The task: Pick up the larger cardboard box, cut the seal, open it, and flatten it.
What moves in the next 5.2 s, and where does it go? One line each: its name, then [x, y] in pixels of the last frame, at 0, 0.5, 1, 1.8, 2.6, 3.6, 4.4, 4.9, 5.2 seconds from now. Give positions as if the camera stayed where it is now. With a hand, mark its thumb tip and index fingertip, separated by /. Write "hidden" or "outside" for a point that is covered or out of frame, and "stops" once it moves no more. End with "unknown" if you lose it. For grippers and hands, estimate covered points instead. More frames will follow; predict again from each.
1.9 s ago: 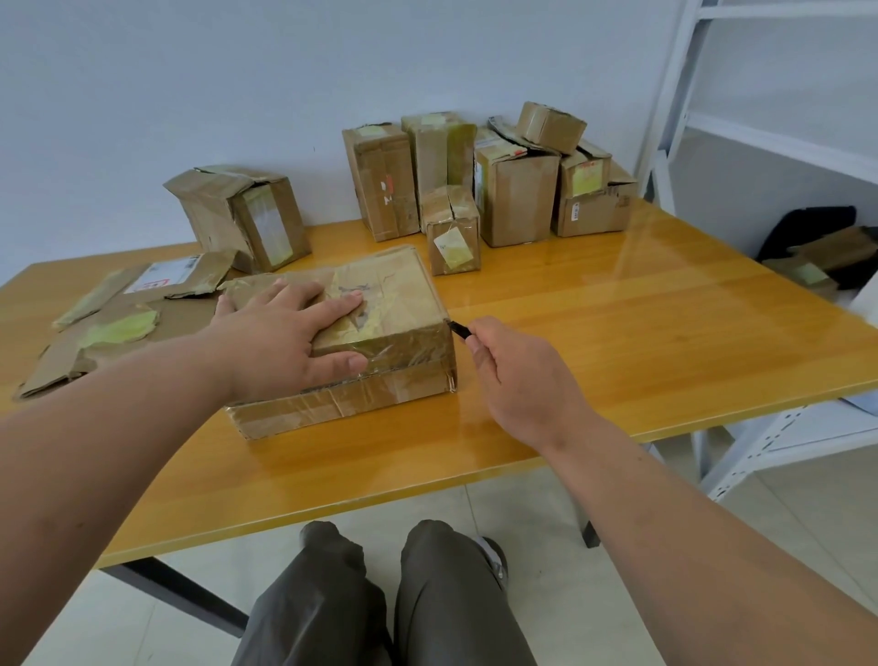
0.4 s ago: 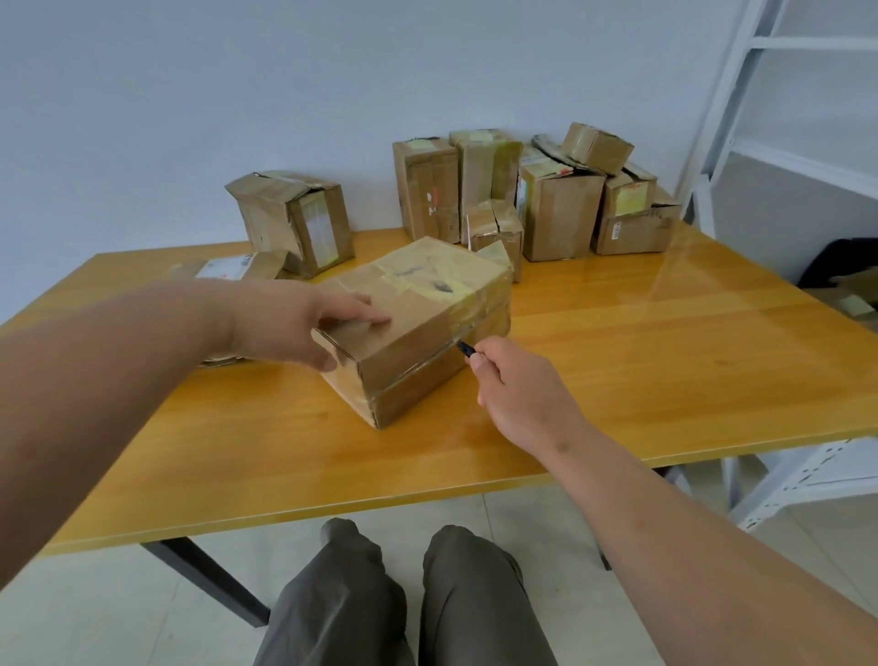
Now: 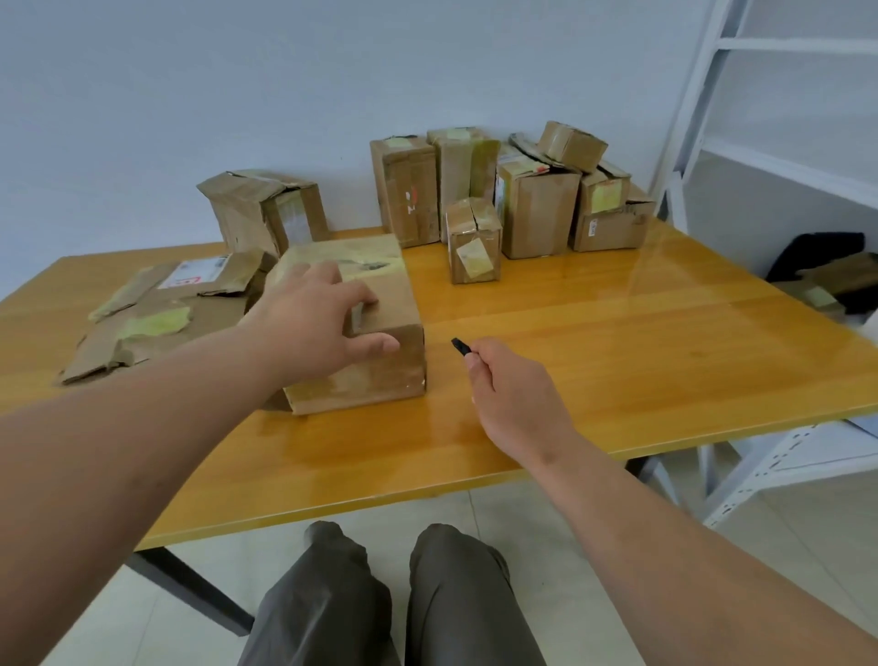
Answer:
black utility knife: [462, 347] [438, 352] [431, 350] [430, 354] [464, 370] [346, 391] [349, 385] [401, 345] [422, 333]
left hand: [399, 337]/[376, 293] [393, 342]/[384, 285] [392, 343]/[384, 285] [394, 343]/[385, 286] [347, 355]/[386, 302] [344, 353]/[364, 307] [343, 354]/[366, 307] [320, 352]/[357, 307] [314, 351]/[353, 306]
right hand: [470, 351]/[465, 374] [447, 358]/[446, 374] [439, 358]/[437, 376] [435, 359]/[435, 381] [472, 372]/[474, 391] [349, 391]/[369, 401] [350, 382]/[370, 386] [405, 342]/[427, 357] [421, 330]/[440, 344]

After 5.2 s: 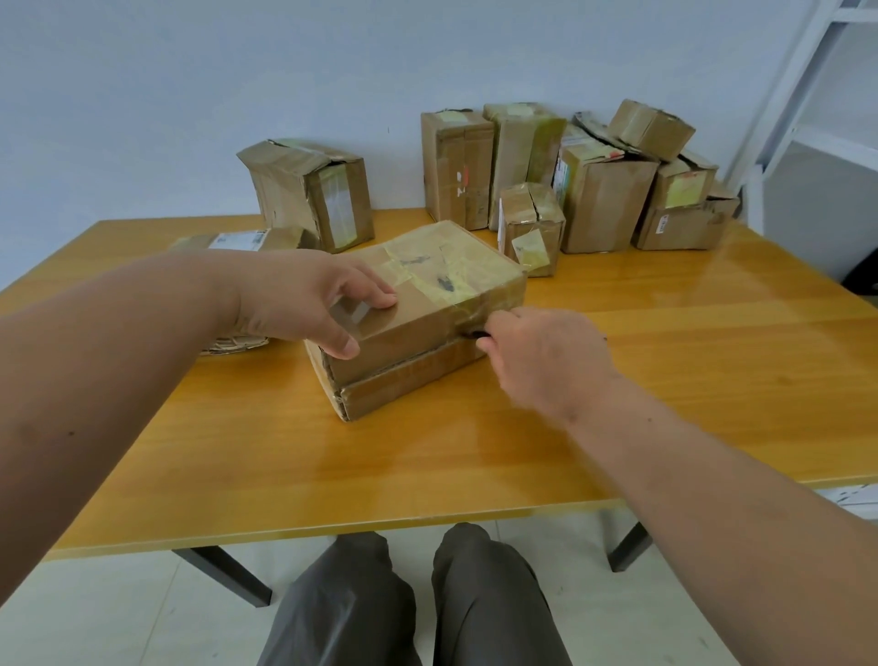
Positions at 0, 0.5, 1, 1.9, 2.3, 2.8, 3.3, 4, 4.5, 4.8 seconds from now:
wide taped cardboard box: [414, 316] [413, 314] [414, 313] [410, 312] [409, 314] [409, 312] [404, 308] stops
black utility knife: [477, 335] [469, 335] [473, 332] [547, 281] [526, 357] [528, 349] [536, 291] [443, 333] [493, 320] [548, 314]
left hand: [362, 350]/[405, 301] [357, 347]/[404, 302] [359, 347]/[404, 300] [390, 344]/[410, 280] [398, 347]/[408, 279] [402, 337]/[412, 280] [392, 328]/[408, 277] [379, 328]/[399, 278] stops
right hand: [477, 332]/[497, 349] [472, 335]/[498, 354] [474, 328]/[503, 345] [531, 290]/[537, 316] [489, 305]/[502, 309] [492, 320]/[503, 317] [521, 307]/[537, 296] [469, 315]/[455, 325] [533, 323]/[511, 326] [573, 324]/[565, 322]

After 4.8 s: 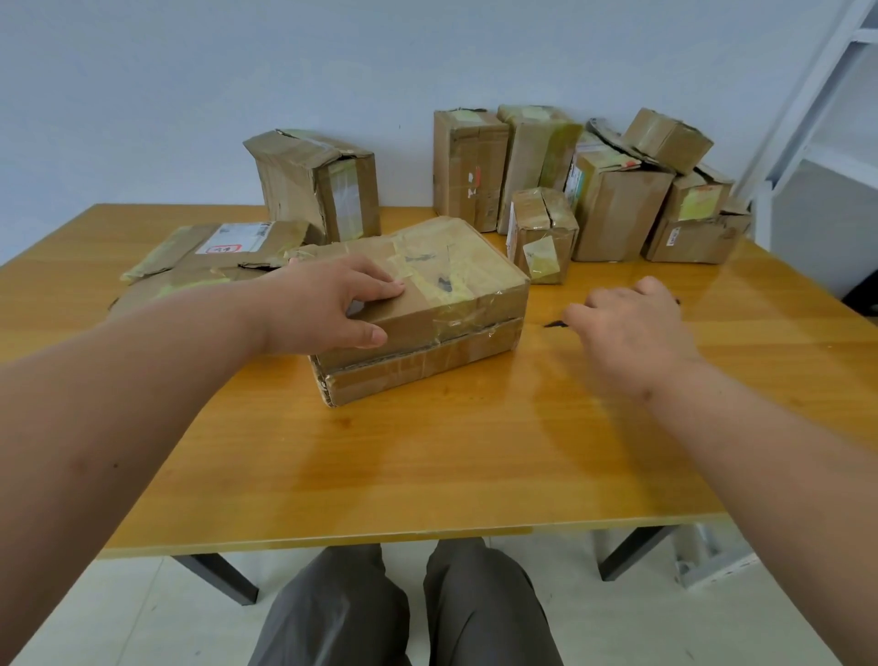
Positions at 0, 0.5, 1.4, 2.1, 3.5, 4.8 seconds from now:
wide taped cardboard box: [410, 308] [415, 311] [404, 325] [402, 320] [380, 282] [386, 315]
black utility knife: [560, 324] [547, 346] [540, 375] [504, 279] [535, 268] [479, 353]
left hand: [391, 331]/[413, 283] [385, 359]/[405, 281] [371, 372]/[388, 279] [365, 270]/[329, 305] [313, 267]/[233, 204] [308, 321]/[291, 320]
right hand: [585, 335]/[577, 333] [505, 302]/[527, 310] [507, 372]/[514, 348] [451, 297]/[504, 282] [516, 294]/[488, 247] [481, 361]/[452, 306]

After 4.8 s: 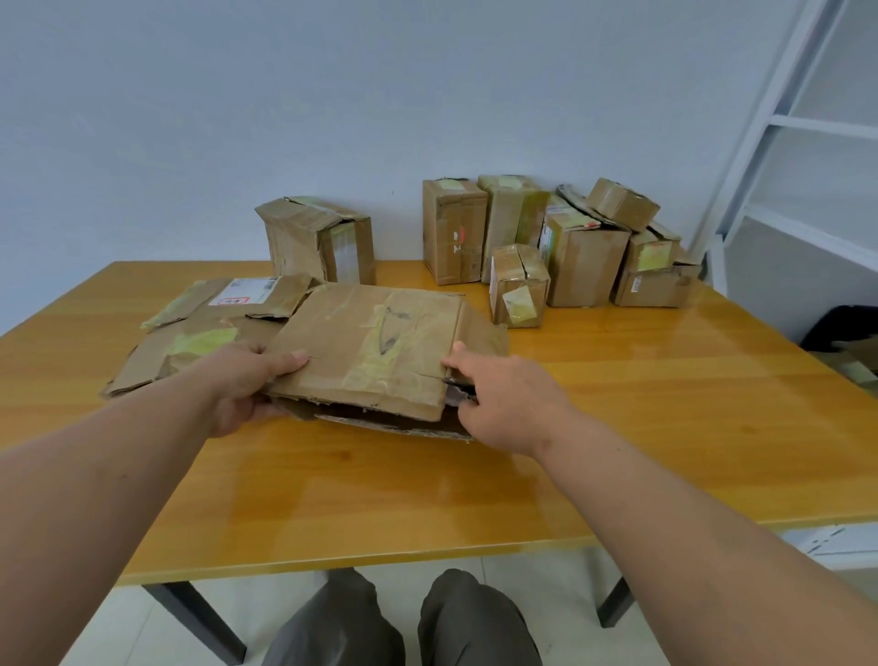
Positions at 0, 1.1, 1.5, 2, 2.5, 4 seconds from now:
wide taped cardboard box: [381, 357] [420, 430] [403, 441] [410, 441] [407, 418] [387, 435]
black utility knife: [464, 389] [553, 383] [549, 456] [582, 444] [553, 440] [586, 372]
left hand: [313, 364]/[298, 363] [412, 436]/[388, 345] [398, 419]/[361, 345] [396, 469]/[373, 353] [380, 425]/[320, 329] [319, 408]/[339, 327]
right hand: [465, 396]/[439, 348] [489, 358]/[495, 356] [516, 442]/[499, 435] [511, 429]/[524, 423] [487, 419]/[499, 427] [533, 384]/[538, 376]

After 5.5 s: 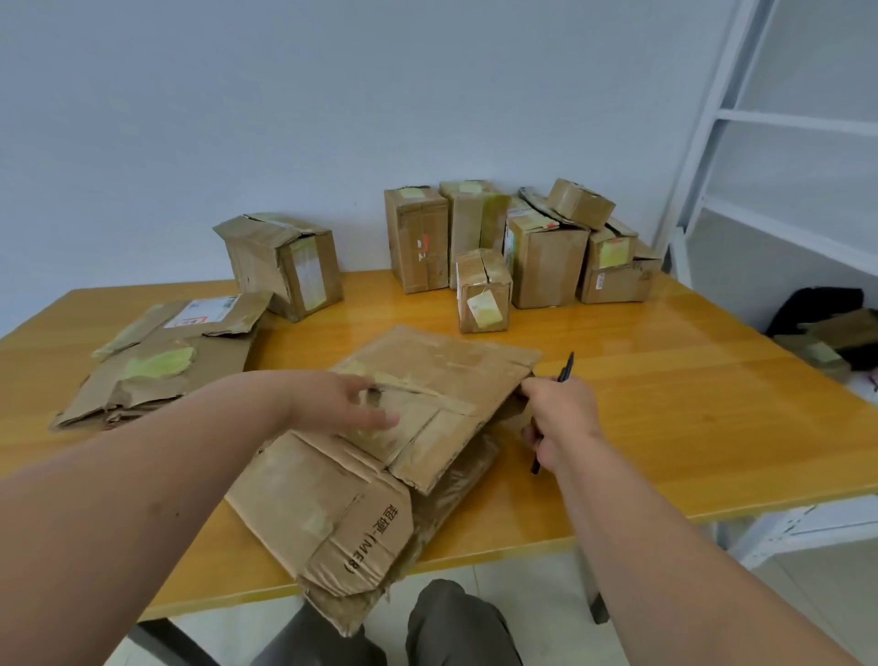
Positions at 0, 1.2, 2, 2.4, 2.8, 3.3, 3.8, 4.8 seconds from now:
wide taped cardboard box: [384, 453] [371, 446] [378, 457] [378, 460] [372, 459] [388, 482] [362, 455] [132, 312]
black utility knife: [554, 409] [465, 405] [416, 429] [414, 429] [441, 410] [541, 436] [550, 409] [221, 390]
left hand: [404, 416]/[375, 380] [329, 447]/[319, 403] [381, 448]/[356, 394] [377, 453]/[359, 401] [351, 454]/[331, 399] [329, 491]/[256, 401] [276, 442]/[203, 356] [64, 350]/[15, 295]
right hand: [523, 392]/[531, 389] [458, 403]/[468, 413] [423, 422]/[399, 395] [427, 425]/[399, 396] [461, 411]/[436, 406] [518, 421]/[513, 422] [504, 398]/[498, 395] [185, 362]/[173, 370]

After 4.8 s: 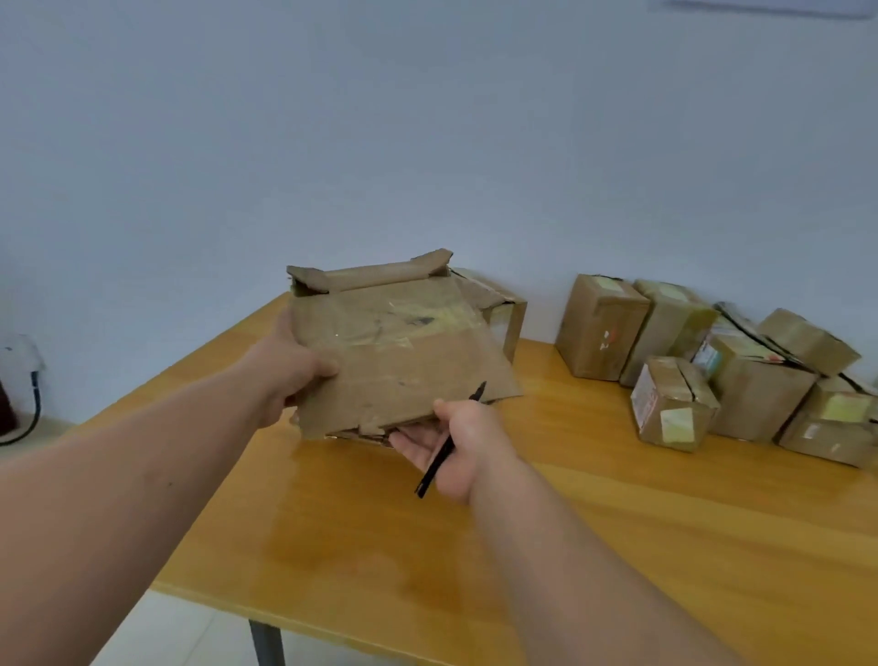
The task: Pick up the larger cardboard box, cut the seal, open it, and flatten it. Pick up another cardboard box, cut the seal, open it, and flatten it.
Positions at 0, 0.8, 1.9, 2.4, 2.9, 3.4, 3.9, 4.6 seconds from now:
wide taped cardboard box: [395, 350] [374, 369] [371, 373] [361, 339] [363, 346] [381, 361] [362, 352] [390, 341]
black utility knife: [449, 442] [476, 420] [497, 382] [497, 306] [531, 320] [647, 373] [622, 385] [669, 426]
creased cardboard box with white label: [494, 313] [494, 313] [494, 313] [472, 313] [495, 324] [587, 382] [568, 381] [572, 442]
left hand: [340, 368]/[315, 311] [320, 356]/[334, 328] [413, 411]/[404, 385] [455, 351]/[440, 343] [467, 347]/[451, 313] [461, 404]/[453, 369] [443, 387]/[433, 346] [529, 417]/[507, 365]
right hand: [429, 408]/[412, 409] [434, 407]/[451, 410] [483, 395]/[484, 401] [478, 319]/[504, 289] [521, 321]/[529, 318] [631, 369]/[637, 366] [605, 385]/[606, 372] [643, 437]/[636, 396]

